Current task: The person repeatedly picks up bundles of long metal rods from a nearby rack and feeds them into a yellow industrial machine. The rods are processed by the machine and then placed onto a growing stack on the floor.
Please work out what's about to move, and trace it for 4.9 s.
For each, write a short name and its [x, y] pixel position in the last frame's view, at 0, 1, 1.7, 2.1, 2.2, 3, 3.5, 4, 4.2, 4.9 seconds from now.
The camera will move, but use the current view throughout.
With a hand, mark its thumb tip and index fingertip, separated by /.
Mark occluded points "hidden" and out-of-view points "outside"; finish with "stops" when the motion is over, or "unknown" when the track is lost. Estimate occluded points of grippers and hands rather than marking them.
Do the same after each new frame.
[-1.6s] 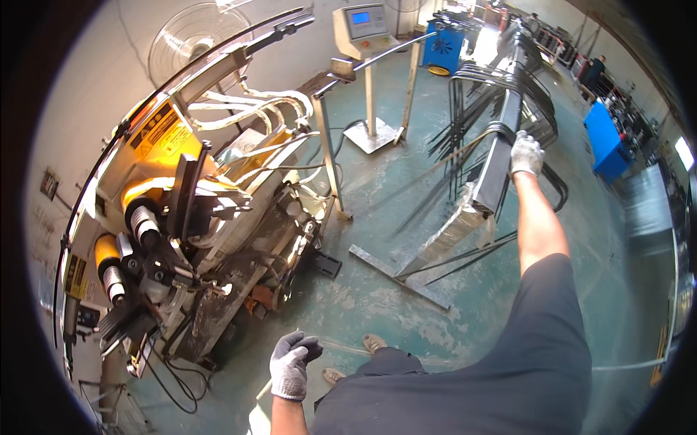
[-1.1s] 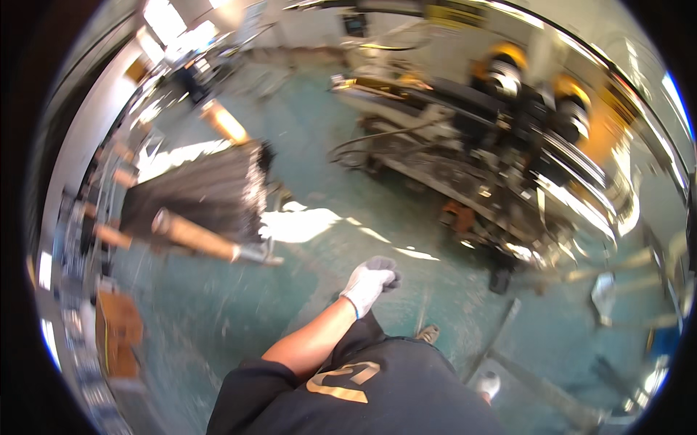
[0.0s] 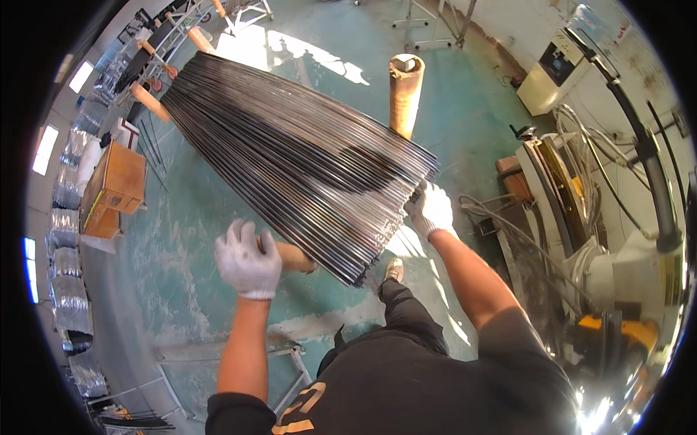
bundle of long metal rods: hidden [292, 119] [302, 165] [324, 200] [327, 209] [567, 339] [602, 341] [609, 352] [608, 346] [604, 372]
left hand: [261, 232]/[252, 227] [255, 237]/[253, 232] [298, 263]/[293, 256] [347, 211]/[358, 217] [344, 204]/[349, 211] [588, 290]/[585, 289] [609, 220]/[606, 219] [614, 265]/[613, 269] [614, 252]/[611, 254] [611, 239]/[614, 245]
right hand: [407, 205]/[423, 185] [375, 190]/[388, 186] [418, 288]/[433, 293] [488, 401]/[495, 401] [488, 403]/[494, 404] [565, 401]/[567, 394] [589, 414]/[588, 409] [603, 397]/[605, 390] [606, 384]/[605, 382] [602, 401]/[600, 391]

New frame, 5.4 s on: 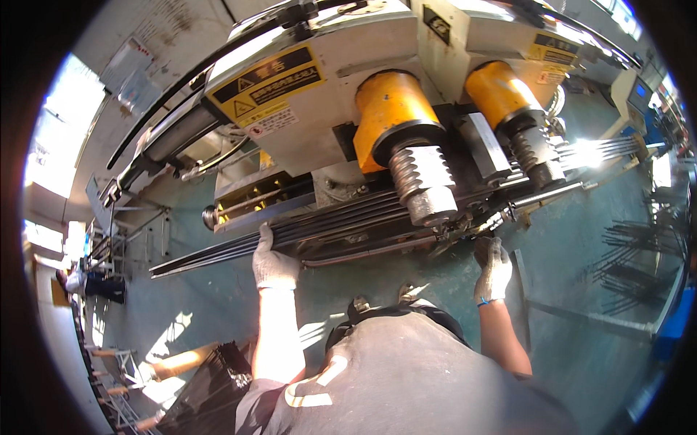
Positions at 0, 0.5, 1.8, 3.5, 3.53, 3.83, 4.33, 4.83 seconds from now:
bundle of long metal rods: [397, 207] [341, 214] [421, 216] [455, 185] [459, 184] [462, 181] [474, 189] [473, 185]
left hand: [260, 224]/[273, 215] [203, 247]/[209, 237] [158, 286]/[165, 270] [213, 246]/[221, 227] [211, 242]/[219, 225] [142, 202]/[157, 187] [184, 41]/[184, 30] outside
right hand: [498, 239]/[484, 239] [482, 267]/[476, 273] [429, 283]/[431, 293] [501, 166]/[486, 159] [501, 166]/[488, 160] [500, 160]/[494, 153] [493, 157]/[491, 149] [488, 160]/[486, 152]

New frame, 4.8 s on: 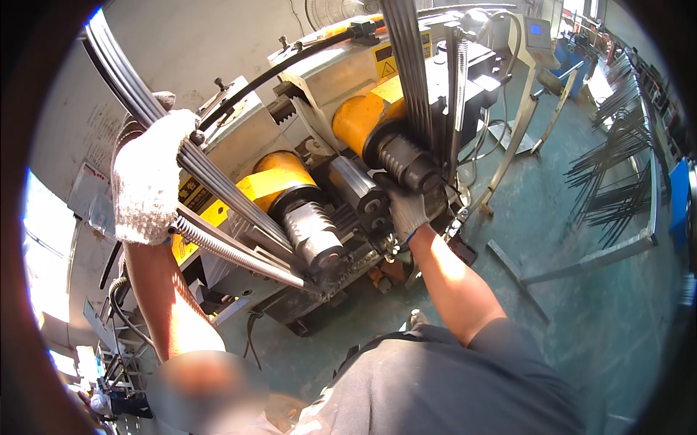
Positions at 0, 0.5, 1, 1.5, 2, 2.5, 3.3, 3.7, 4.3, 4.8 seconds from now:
bundle of long metal rods: [351, 217] [351, 219] [354, 221] [351, 222] [359, 226] [366, 224] [385, 225] [572, 305] [653, 234] hidden
left hand: [177, 126]/[190, 116] [178, 118]/[192, 121] [163, 70]/[175, 65] [164, 104]/[173, 104] [178, 151]/[182, 136] [173, 160]/[171, 136] [156, 199]/[143, 164] [253, 391]/[242, 361] [512, 340]/[509, 327] [495, 370]/[485, 362]
right hand: [381, 186]/[378, 179] [381, 178]/[382, 169] [384, 175]/[384, 169] [385, 179]/[380, 179] [384, 186]/[381, 188] [381, 190]/[380, 187] [391, 197]/[390, 192] [567, 267]/[565, 268] [656, 214]/[659, 211] [623, 192]/[626, 187]

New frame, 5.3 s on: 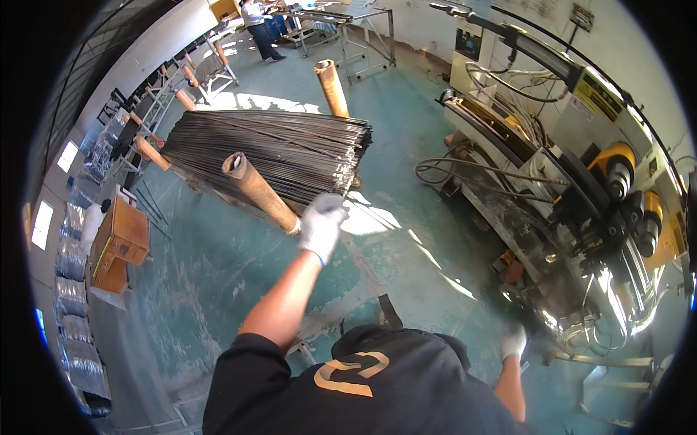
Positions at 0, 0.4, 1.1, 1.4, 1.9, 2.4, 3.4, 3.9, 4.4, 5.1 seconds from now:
bundle of long metal rods: hidden hidden hidden [272, 139] [265, 137] [265, 140] [298, 154] [307, 148] [458, 157] [569, 171]
left hand: [346, 213]/[343, 199] [244, 155]/[238, 153] [246, 163]/[241, 155] [245, 162]/[242, 155] [248, 157]/[244, 151] [249, 158]/[245, 150] [315, 167]/[313, 165] [320, 141]/[320, 144] [407, 81]/[407, 83] [491, 73]/[492, 76]
right hand: [505, 331]/[512, 327] [424, 234]/[433, 224] [331, 160]/[335, 149] [330, 172]/[334, 167] [330, 169]/[331, 165] [337, 164]/[338, 163] [419, 198]/[432, 193] [477, 239]/[481, 233] [570, 315]/[573, 317] [620, 266]/[617, 262]

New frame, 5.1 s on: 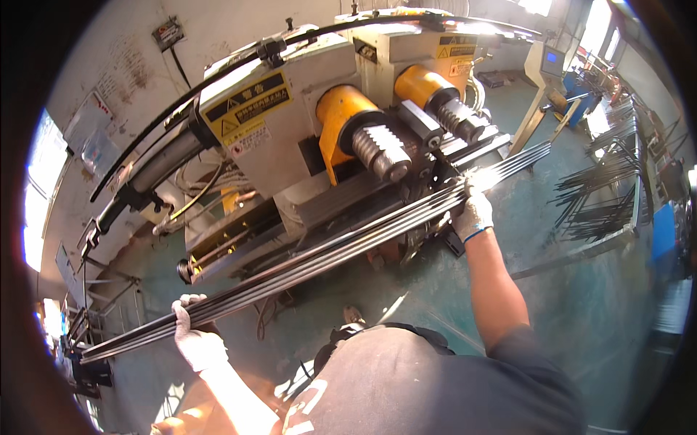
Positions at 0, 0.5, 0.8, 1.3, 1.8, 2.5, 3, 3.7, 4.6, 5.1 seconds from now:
bundle of long metal rods: [343, 248] [364, 204] [351, 207] [389, 201] [357, 218] [323, 224] [303, 233] [301, 234] [382, 224] [393, 260]
left hand: [178, 309]/[181, 304] [237, 244]/[246, 237] [208, 251]/[216, 242] [240, 238]/[251, 231] [256, 237]/[266, 231] [174, 288]/[179, 277] [134, 327]/[137, 320] [138, 316]/[137, 309] [150, 336]/[159, 324] [272, 289]/[269, 284]
right hand: [469, 177]/[461, 176] [426, 162]/[428, 159] [421, 168]/[417, 167] [443, 149]/[424, 164] [456, 207]/[443, 214] [447, 263]/[446, 272] [428, 296]/[429, 301] [419, 288]/[421, 294] [408, 279]/[411, 289] [429, 256]/[435, 259]

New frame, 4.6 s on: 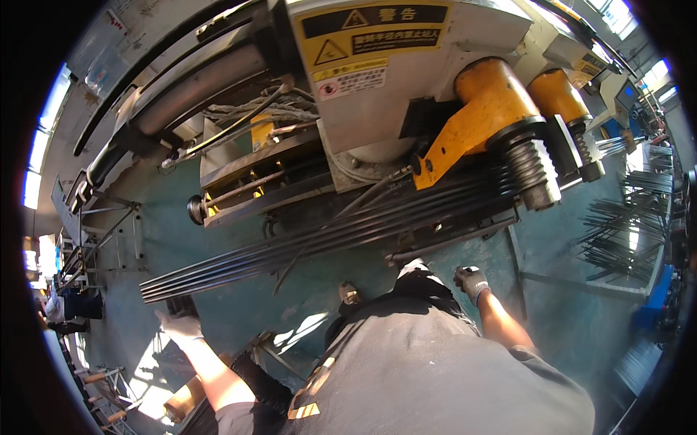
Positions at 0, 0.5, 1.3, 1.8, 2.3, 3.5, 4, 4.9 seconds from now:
bundle of long metal rods: [446, 203] [439, 237] [459, 174] [491, 164] [509, 164] [503, 164] [502, 162] [495, 171]
left hand: [158, 307]/[168, 289] [321, 264]/[317, 257] [279, 256]/[294, 235] [216, 253]/[232, 221] outside [624, 25]/[599, 7] [613, 13]/outside unknown
right hand: [457, 268]/[456, 278] [476, 244]/[480, 248] [559, 182]/[547, 174] [556, 158]/[545, 153] [557, 147]/[547, 143] [555, 149]/[548, 140] [557, 147]/[550, 140] [532, 153]/[527, 147]

